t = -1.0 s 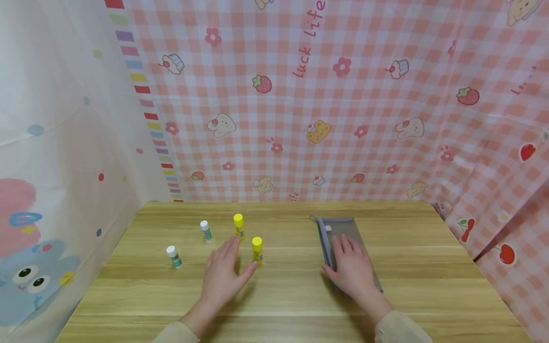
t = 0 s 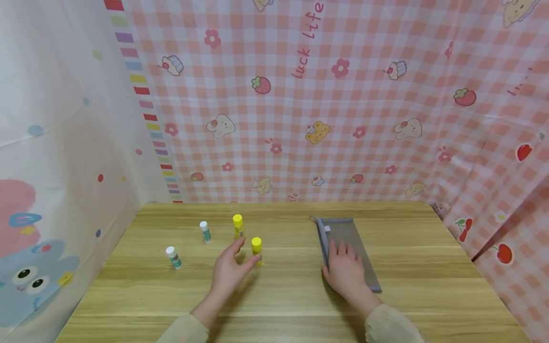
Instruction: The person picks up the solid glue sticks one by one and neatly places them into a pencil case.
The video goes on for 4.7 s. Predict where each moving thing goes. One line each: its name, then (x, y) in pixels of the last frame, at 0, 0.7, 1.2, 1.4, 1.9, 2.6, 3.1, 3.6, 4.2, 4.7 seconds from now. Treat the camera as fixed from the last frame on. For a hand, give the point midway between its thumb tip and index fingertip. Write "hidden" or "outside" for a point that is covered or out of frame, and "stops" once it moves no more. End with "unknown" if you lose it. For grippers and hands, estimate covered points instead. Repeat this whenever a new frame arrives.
yellow glue stick: (257, 251) (257, 251) (257, 250) (257, 250) (257, 250) (260, 252) (265, 253) (279, 254) (301, 258) (313, 256)
left hand: (251, 243) (253, 243) (256, 242) (256, 242) (257, 242) (260, 242) (263, 241) (276, 242) (296, 245) (308, 243)
right hand: (324, 251) (328, 253) (333, 247) stops

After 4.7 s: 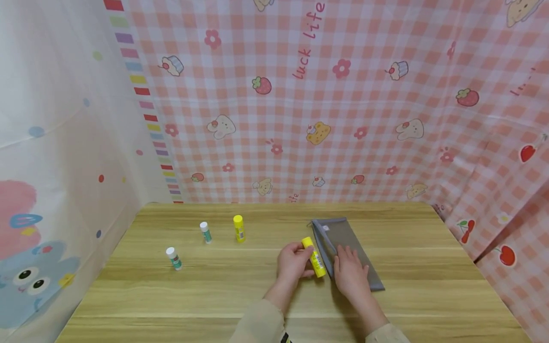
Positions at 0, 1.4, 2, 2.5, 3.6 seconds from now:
yellow glue stick: (314, 257) (325, 258) (328, 258) (343, 243) (343, 243)
left hand: (308, 244) (320, 245) stops

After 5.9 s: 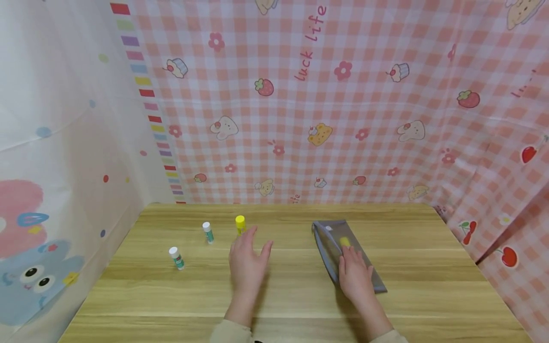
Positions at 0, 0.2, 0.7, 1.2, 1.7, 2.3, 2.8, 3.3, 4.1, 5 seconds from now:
yellow glue stick: (241, 226) (241, 226) (241, 226) (241, 226) (241, 226) (241, 226) (241, 226) (241, 226) (242, 226) (256, 234)
left hand: (264, 231) (257, 230) (247, 226) (242, 223) (239, 222) (241, 222) (241, 221) (241, 222) (243, 224) (256, 228)

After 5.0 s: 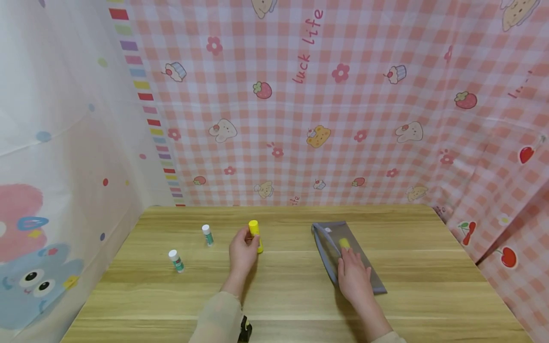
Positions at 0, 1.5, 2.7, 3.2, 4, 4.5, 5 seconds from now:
yellow glue stick: (256, 236) (299, 251) (323, 257) (325, 258) (328, 260) (341, 251) (341, 251)
left hand: (256, 230) (295, 242) (317, 246) (320, 248) (323, 250) (325, 249) (327, 247)

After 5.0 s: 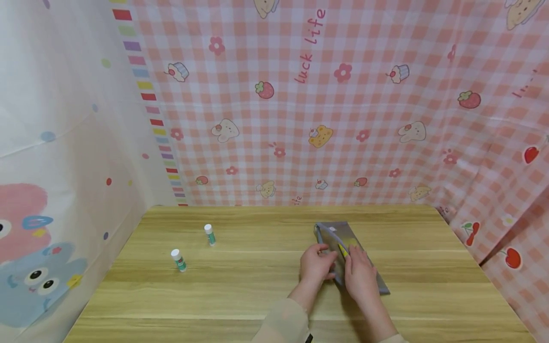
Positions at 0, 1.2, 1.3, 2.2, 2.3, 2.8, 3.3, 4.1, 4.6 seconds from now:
left hand: (329, 247) (327, 245) (327, 245) (294, 240) (289, 240) (264, 240) (245, 243) (210, 242) (189, 242)

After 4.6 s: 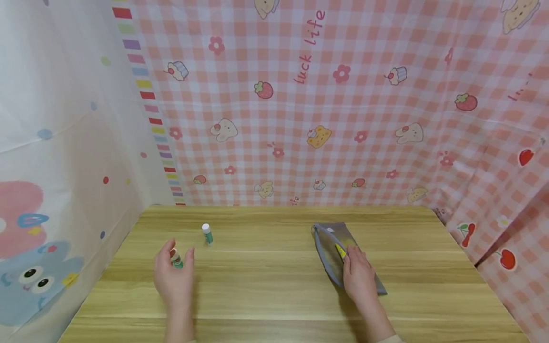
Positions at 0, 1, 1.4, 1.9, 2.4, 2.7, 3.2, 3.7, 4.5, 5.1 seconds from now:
white and green glue stick: (177, 260) (177, 260) (177, 260) (175, 257) (175, 258) (175, 258) (177, 259) (182, 260) (202, 255) (229, 254)
left hand: (186, 242) (174, 245) (176, 248) (178, 249) (177, 251) (177, 251) (178, 251) (182, 249) (202, 245) (227, 243)

